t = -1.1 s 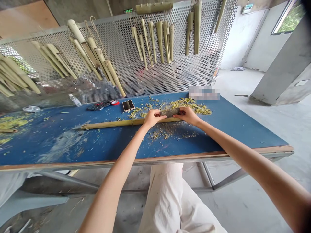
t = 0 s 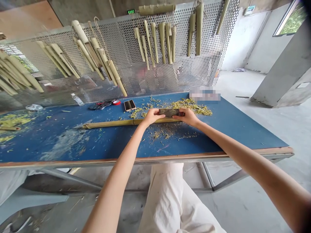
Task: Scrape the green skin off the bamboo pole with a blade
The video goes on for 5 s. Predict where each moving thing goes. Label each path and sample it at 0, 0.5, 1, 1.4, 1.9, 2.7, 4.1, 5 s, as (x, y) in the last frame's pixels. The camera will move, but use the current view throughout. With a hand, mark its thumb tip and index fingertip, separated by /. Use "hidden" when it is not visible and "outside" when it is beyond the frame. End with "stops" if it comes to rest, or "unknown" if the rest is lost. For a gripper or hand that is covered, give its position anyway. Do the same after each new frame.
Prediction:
dark sanding block: (169, 113) (187, 99) (184, 101) (180, 111) (166, 103) (182, 96) (161, 116) (171, 109)
left hand: (168, 116)/(165, 115) (163, 113)/(161, 112) (154, 104)/(160, 112) (150, 102)/(158, 111) (154, 121)/(147, 121) (151, 123)/(141, 124) (150, 117)/(148, 114) (155, 116)/(148, 115)
right hand: (172, 116)/(181, 117) (179, 106)/(181, 106) (182, 105)/(183, 101) (179, 110)/(179, 110) (166, 108)/(168, 110) (182, 100)/(182, 101) (160, 112)/(159, 118) (170, 106)/(170, 110)

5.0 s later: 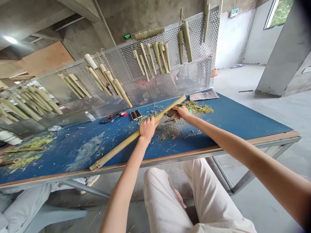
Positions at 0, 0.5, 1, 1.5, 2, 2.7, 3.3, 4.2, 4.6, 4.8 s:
right hand: (172, 109)/(172, 113) (173, 108)/(175, 112) (176, 106)/(178, 110) (170, 110)/(175, 116) (173, 109)/(177, 114) (173, 108)/(177, 113) (175, 107)/(180, 111) (174, 108)/(178, 111) (171, 110)/(175, 113) (175, 106)/(181, 110)

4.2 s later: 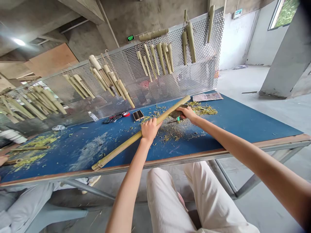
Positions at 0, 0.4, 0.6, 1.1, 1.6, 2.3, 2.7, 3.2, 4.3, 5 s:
dark sanding block: (177, 112) (175, 114) (180, 110) (175, 112) (179, 109) (184, 104) (183, 106) (178, 111) hidden (184, 104)
right hand: (177, 108)/(181, 112) (174, 111)/(179, 114) (179, 107)/(185, 111) (174, 109)/(180, 113) (177, 105)/(183, 109) (185, 101)/(190, 105) (182, 103)/(187, 106) (177, 106)/(183, 109) unknown

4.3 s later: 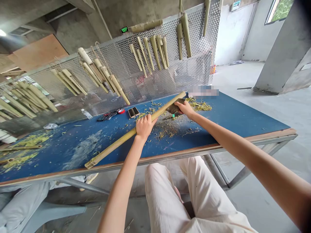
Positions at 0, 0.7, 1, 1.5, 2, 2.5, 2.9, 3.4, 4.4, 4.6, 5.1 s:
dark sanding block: hidden (180, 100) (174, 106) (170, 108) (175, 101) (173, 106) (171, 107) (175, 102) (168, 112) (173, 104) (172, 107)

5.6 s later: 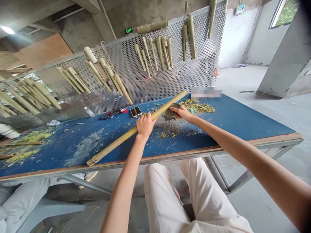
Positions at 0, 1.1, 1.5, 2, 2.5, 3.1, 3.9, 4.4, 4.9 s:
dark sanding block: (170, 112) (170, 113) (170, 115) (171, 112) (172, 111) (170, 113) (173, 108) (176, 106) (174, 111)
right hand: (170, 107)/(178, 113) (171, 108)/(179, 114) (169, 111)/(179, 116) (171, 108)/(179, 115) (171, 108)/(178, 114) (171, 108)/(179, 113) (174, 105)/(181, 110) (175, 103)/(181, 109) (173, 107)/(182, 112)

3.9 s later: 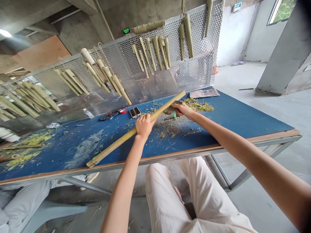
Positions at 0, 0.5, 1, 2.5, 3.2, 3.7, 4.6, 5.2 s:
dark sanding block: (172, 108) (175, 105) (172, 111) (174, 106) (171, 116) (170, 113) (169, 111) (165, 115)
right hand: (172, 105)/(180, 110) (174, 103)/(180, 108) (171, 107)/(180, 111) (173, 104)/(179, 110) (167, 113)/(177, 116) (168, 109)/(177, 113) (168, 108)/(176, 114) (165, 111)/(173, 116)

